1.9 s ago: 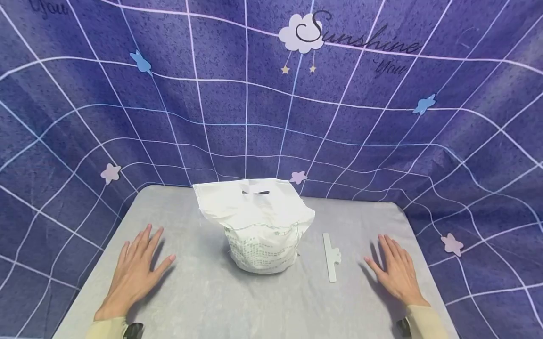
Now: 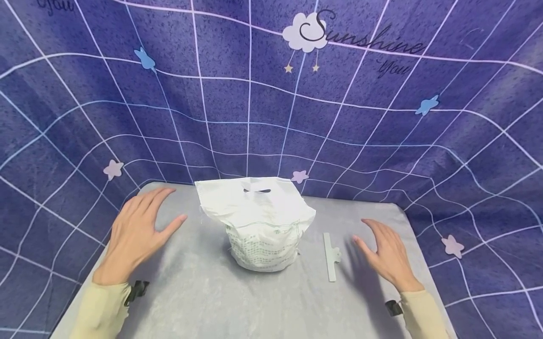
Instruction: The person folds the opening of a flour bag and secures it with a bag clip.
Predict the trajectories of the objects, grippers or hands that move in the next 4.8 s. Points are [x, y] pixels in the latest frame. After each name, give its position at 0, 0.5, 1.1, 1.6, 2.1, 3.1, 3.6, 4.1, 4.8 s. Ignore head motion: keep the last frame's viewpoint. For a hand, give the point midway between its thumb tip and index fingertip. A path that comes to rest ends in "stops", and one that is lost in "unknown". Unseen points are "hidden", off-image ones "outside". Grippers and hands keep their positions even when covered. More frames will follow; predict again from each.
left hand: [173, 203] [182, 192] [197, 181] [217, 177] [245, 177] [275, 182] [277, 182] [277, 184] [271, 182]
right hand: [353, 229] [345, 223] [334, 221] [325, 215] [315, 211] [298, 209] [299, 209] [301, 210] [302, 213]

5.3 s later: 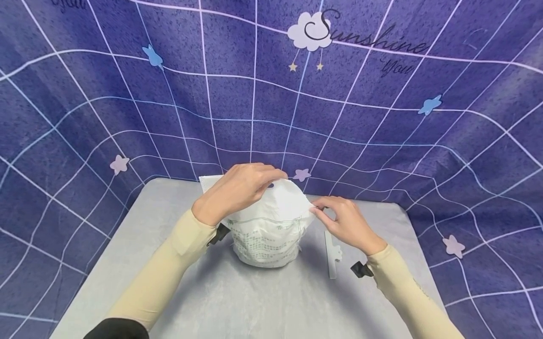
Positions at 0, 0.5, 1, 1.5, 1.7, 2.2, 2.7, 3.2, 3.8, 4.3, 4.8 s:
left hand: [271, 179] [272, 183] [272, 185] [272, 185] [272, 186] [272, 188] [271, 188] [271, 188] [271, 188] [277, 181] [284, 191]
right hand: [304, 210] [304, 210] [302, 211] [304, 211] [303, 211] [308, 192] [297, 198] [294, 204] [292, 208] stops

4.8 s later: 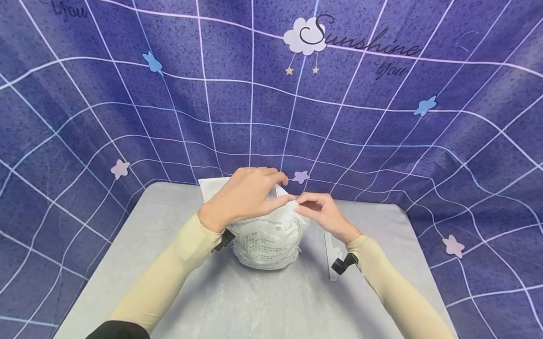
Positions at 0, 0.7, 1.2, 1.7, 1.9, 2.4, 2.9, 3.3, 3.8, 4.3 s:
left hand: [282, 192] [278, 190] [278, 190] [275, 189] stops
right hand: [288, 208] [289, 209] [291, 212] [293, 216] [294, 215] [294, 214] [291, 210] [283, 195] [274, 189] [274, 190]

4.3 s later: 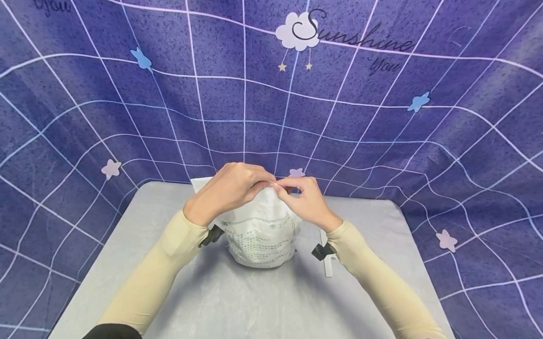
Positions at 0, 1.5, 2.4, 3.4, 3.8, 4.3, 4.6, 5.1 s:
right hand: [269, 188] [275, 197] [280, 202] [287, 210] [289, 213] stops

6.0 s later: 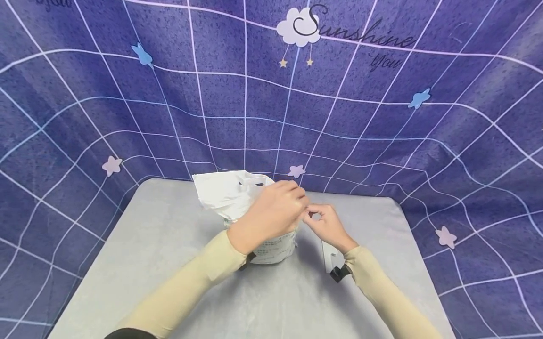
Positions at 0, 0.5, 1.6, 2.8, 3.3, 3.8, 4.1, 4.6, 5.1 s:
left hand: [295, 205] [295, 208] [290, 206] [287, 204] [286, 204] [280, 200] [276, 196] [271, 194] [265, 189]

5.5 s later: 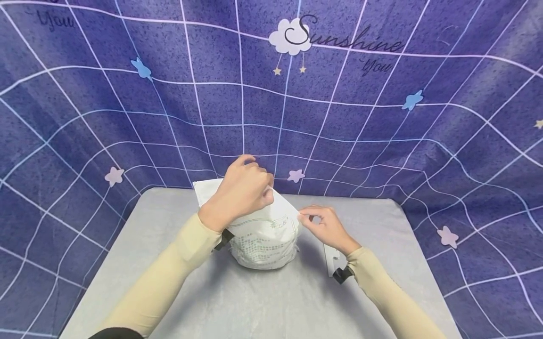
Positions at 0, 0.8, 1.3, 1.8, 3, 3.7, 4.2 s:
left hand: [259, 190] [256, 179] [263, 178] stops
right hand: [291, 217] [292, 217] [292, 217] [293, 217] [313, 215] [331, 232] [330, 244]

